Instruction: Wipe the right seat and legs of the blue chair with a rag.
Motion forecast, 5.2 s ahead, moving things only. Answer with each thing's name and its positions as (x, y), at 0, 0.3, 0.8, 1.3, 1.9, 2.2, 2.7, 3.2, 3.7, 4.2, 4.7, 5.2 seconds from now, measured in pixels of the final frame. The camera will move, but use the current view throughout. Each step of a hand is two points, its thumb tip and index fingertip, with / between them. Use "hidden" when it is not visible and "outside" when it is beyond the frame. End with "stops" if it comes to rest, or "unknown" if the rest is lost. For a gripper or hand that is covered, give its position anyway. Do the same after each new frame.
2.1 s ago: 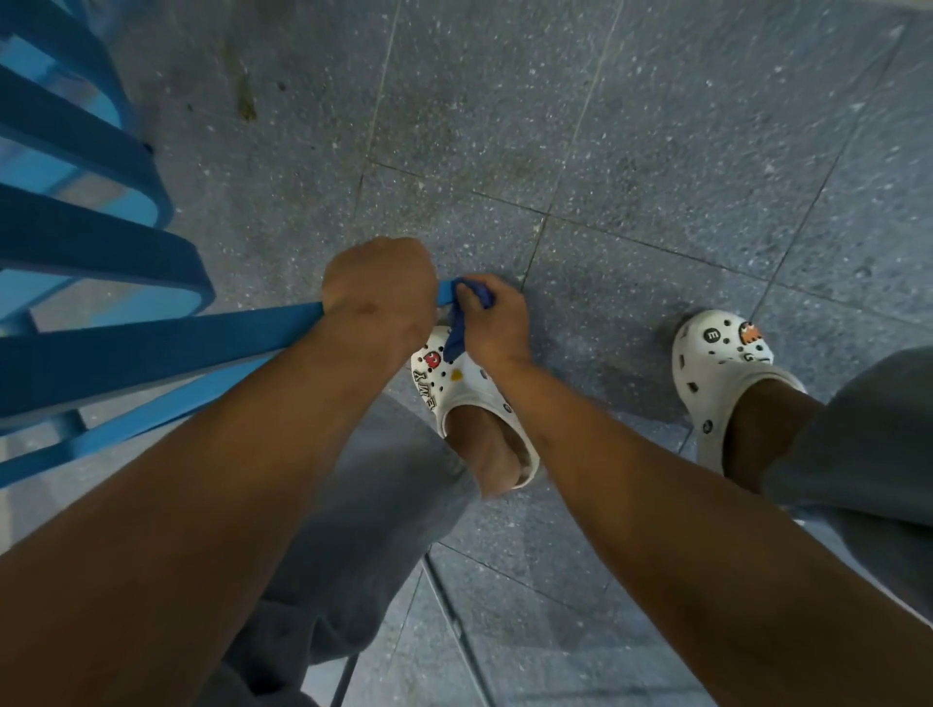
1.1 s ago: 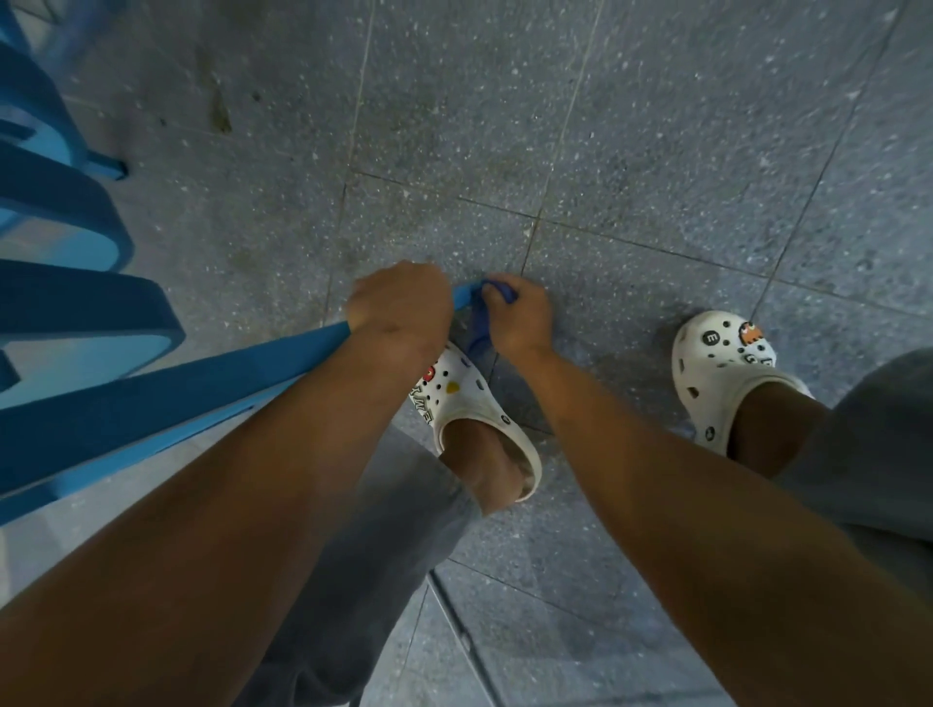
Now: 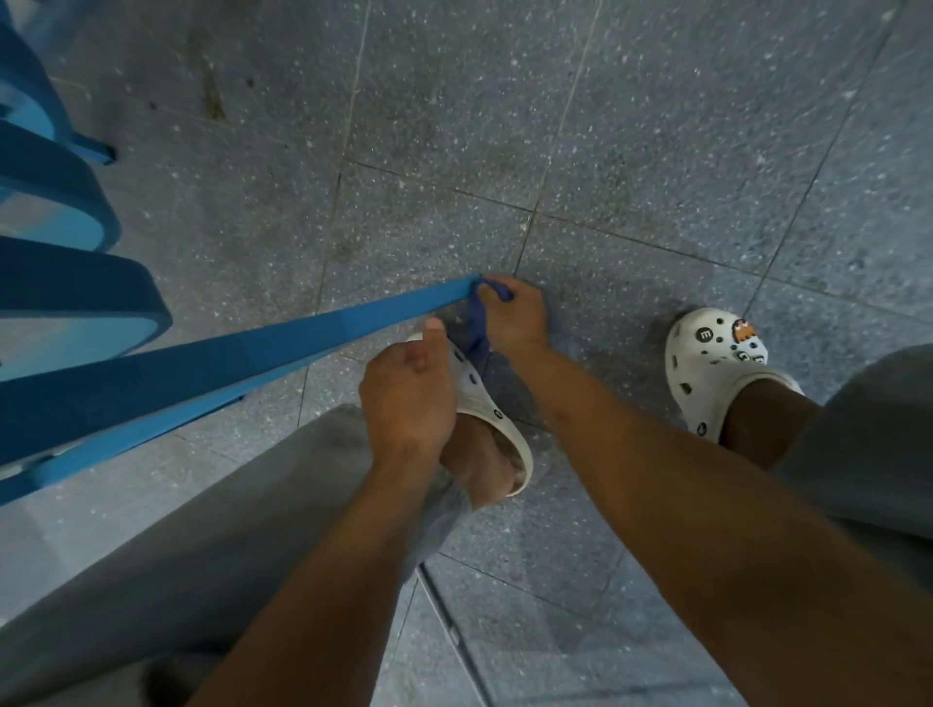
blue slatted metal chair: (80, 284) (110, 293) (110, 294) (99, 299) (67, 274) outside outside outside outside outside outside outside
dark blue rag: (481, 309) (483, 310) (461, 304) (464, 299) (451, 301) (428, 308) (404, 334) (337, 407) (300, 448) (350, 444) (401, 370) (443, 308)
left hand: (428, 316)/(444, 370) (420, 291)/(425, 308) (423, 295)/(430, 306) (422, 296)/(429, 308) (424, 323)/(428, 326) (413, 347)/(403, 313) (412, 370)/(379, 335) (309, 446)/(314, 404) (299, 458)/(306, 458) (339, 455)/(334, 469) (382, 388)/(389, 375) (426, 320)/(422, 304)
right hand: (484, 291)/(480, 287) (489, 304)/(487, 289) (465, 296)/(455, 287) (470, 286)/(459, 281) (452, 287)/(440, 283) (425, 294)/(411, 291) (397, 311)/(382, 308) (335, 356)/(331, 364) (261, 409)/(291, 392) (153, 354)/(227, 311) outside outside

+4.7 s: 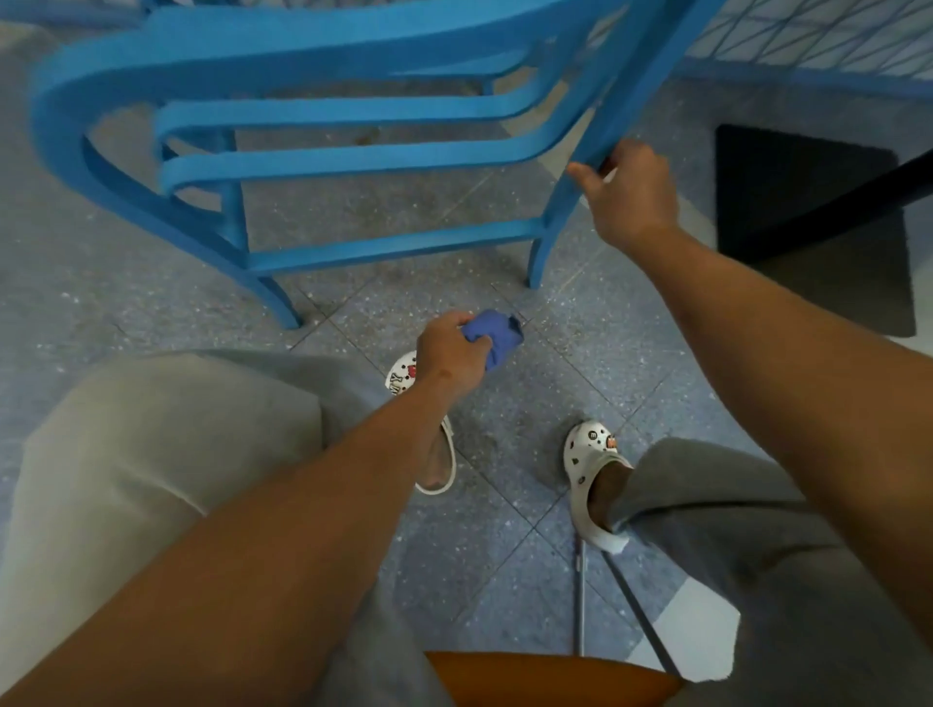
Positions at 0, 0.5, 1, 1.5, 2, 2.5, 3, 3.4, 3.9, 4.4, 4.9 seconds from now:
blue slatted metal chair: (364, 109) (398, 96) (497, 219) (497, 219) (497, 219) (497, 219) (503, 214) (507, 208) stops
dark blue rag: (494, 335) (534, 316) (543, 283) (562, 274) (543, 279) (548, 241) (562, 216) (569, 225) (582, 242) (577, 212) (559, 286)
left hand: (478, 339)/(482, 336) (524, 317)/(520, 311) (532, 282)/(531, 291) (554, 277)/(559, 288) (551, 274)/(542, 274) (547, 242)/(541, 236) (559, 212)/(561, 208) (565, 222)/(567, 221) (558, 250)/(570, 233) (520, 222)/(527, 193) (558, 288)/(552, 263)
right hand: (571, 161)/(594, 168) (622, 108)/(643, 112) (572, 246)/(569, 261) (571, 271)/(564, 282) (556, 283)/(546, 293) (603, 203)/(605, 181) (600, 209)/(596, 183) (599, 219)/(596, 190) (588, 235)/(587, 234) (569, 204)/(583, 206) (570, 284)/(559, 276)

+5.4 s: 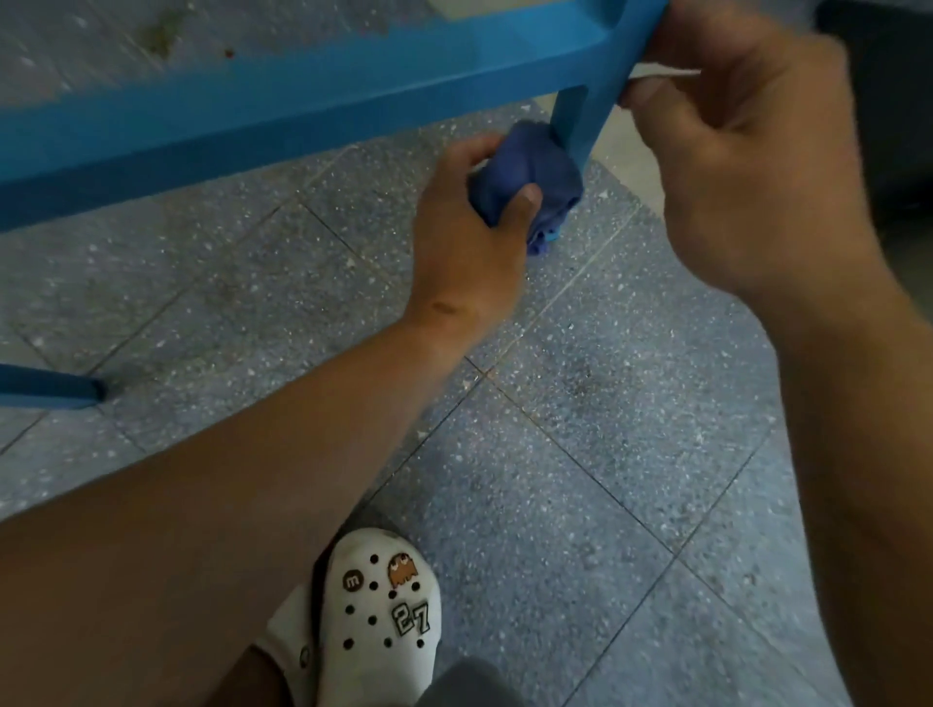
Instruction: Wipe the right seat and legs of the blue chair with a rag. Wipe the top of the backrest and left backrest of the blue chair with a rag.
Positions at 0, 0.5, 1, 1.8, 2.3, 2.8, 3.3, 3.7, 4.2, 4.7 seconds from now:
blue slatted metal chair: (335, 99) (339, 94) (338, 94) (313, 107) (313, 107) (313, 107) (313, 107) (313, 107) outside outside
dark blue rag: (529, 179) (540, 228) (538, 256) (539, 265) (526, 255) (530, 211) (658, 37) hidden hidden hidden
left hand: (521, 194)/(501, 165) (525, 229)/(524, 236) (526, 231)/(514, 237) (526, 257)/(541, 251) (500, 238)/(477, 200) (497, 253)/(496, 200) unknown
right hand: (639, 84)/(602, 21) (630, 148)/(606, 57) (617, 191)/(602, 112) (569, 242)/(565, 208) (528, 244)/(518, 247) (539, 204)/(533, 207) outside/(669, 24) unknown

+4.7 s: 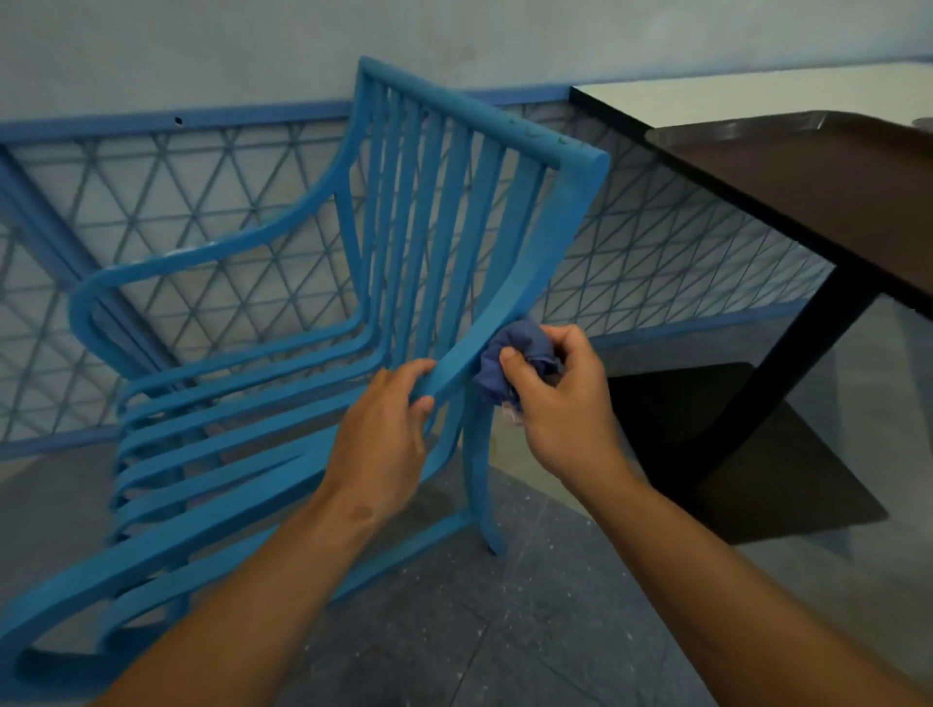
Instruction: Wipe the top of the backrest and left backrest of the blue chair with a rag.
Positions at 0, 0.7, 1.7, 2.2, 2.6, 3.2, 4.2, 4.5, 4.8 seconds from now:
blue slatted metal chair: (321, 386) (319, 413) (317, 413) (314, 410) (317, 415) (321, 412) (309, 427) stops
dark blue rag: (518, 361) (490, 449) (593, 260) (566, 247) (579, 266) (559, 215) (553, 317) (487, 208) (538, 315)
left hand: (423, 394)/(427, 360) (356, 507)/(367, 463) (505, 340)/(473, 422) (501, 348)/(470, 426) (506, 347)/(481, 427) (498, 352)/(469, 430) (454, 394)/(445, 461) (461, 379)/(442, 459) (460, 389)/(448, 460)
right hand: (504, 350)/(523, 348) (470, 457)/(463, 401) (575, 215)/(593, 258) (540, 203)/(575, 239) (559, 222)/(582, 261) (544, 195)/(556, 244) (513, 260)/(546, 326) (451, 178)/(475, 222) (495, 273)/(537, 327)

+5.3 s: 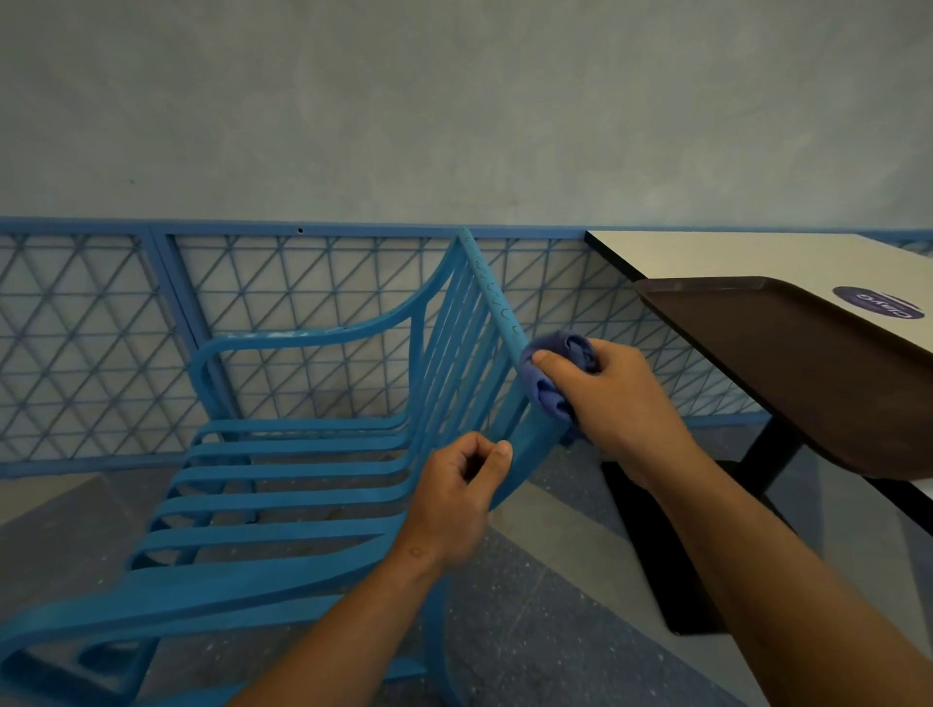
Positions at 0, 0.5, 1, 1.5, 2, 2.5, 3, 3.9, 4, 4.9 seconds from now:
blue slatted metal chair: (364, 469) (365, 461) (371, 453) (372, 453) (362, 455) (363, 461) (335, 483) (315, 500) (312, 498) (307, 487)
dark blue rag: (554, 372) (529, 324) (523, 316) (547, 353) (512, 299) (534, 334) (587, 435) (497, 358) (504, 365) (495, 309)
left hand: (506, 442)/(494, 481) (510, 437)/(493, 478) (509, 431)/(511, 442) (531, 398)/(548, 357) (555, 380)/(520, 344) (577, 404)/(548, 368) (531, 510)/(530, 455) (496, 398)/(494, 370) (494, 400)/(502, 374) (496, 393)/(494, 370)
right hand: (541, 353)/(548, 384) (518, 306)/(526, 331) (498, 306)/(522, 330) (525, 334)/(546, 366) (496, 288)/(509, 305) (517, 318)/(519, 337) (570, 400)/(573, 425) (474, 334)/(488, 335) (478, 342)/(488, 346) (474, 310)/(484, 321)

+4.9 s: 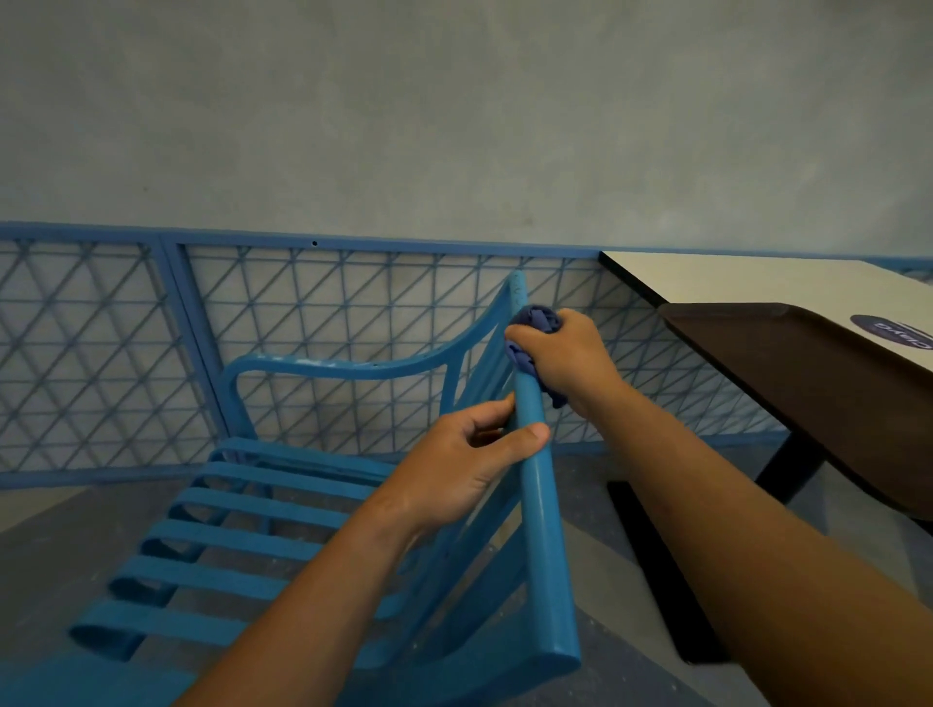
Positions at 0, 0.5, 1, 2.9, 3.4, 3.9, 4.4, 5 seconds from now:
blue slatted metal chair: (350, 525) (353, 528) (347, 522) (366, 524) (460, 539) (409, 598) (454, 576) (401, 583)
dark blue rag: (534, 335) (537, 371) (522, 303) (520, 384) (533, 457) (428, 502) (485, 469) (451, 481)
left hand: (553, 429)/(540, 401) (536, 418)/(533, 423) (538, 415)/(532, 413) (580, 568)/(557, 504) unknown
right hand: (512, 335)/(522, 347) (516, 371)/(528, 368) (505, 305)/(516, 315) (506, 369)/(537, 391) (535, 426)/(547, 453) (430, 500)/(429, 471) (487, 444)/(484, 450) (455, 477)/(446, 444)

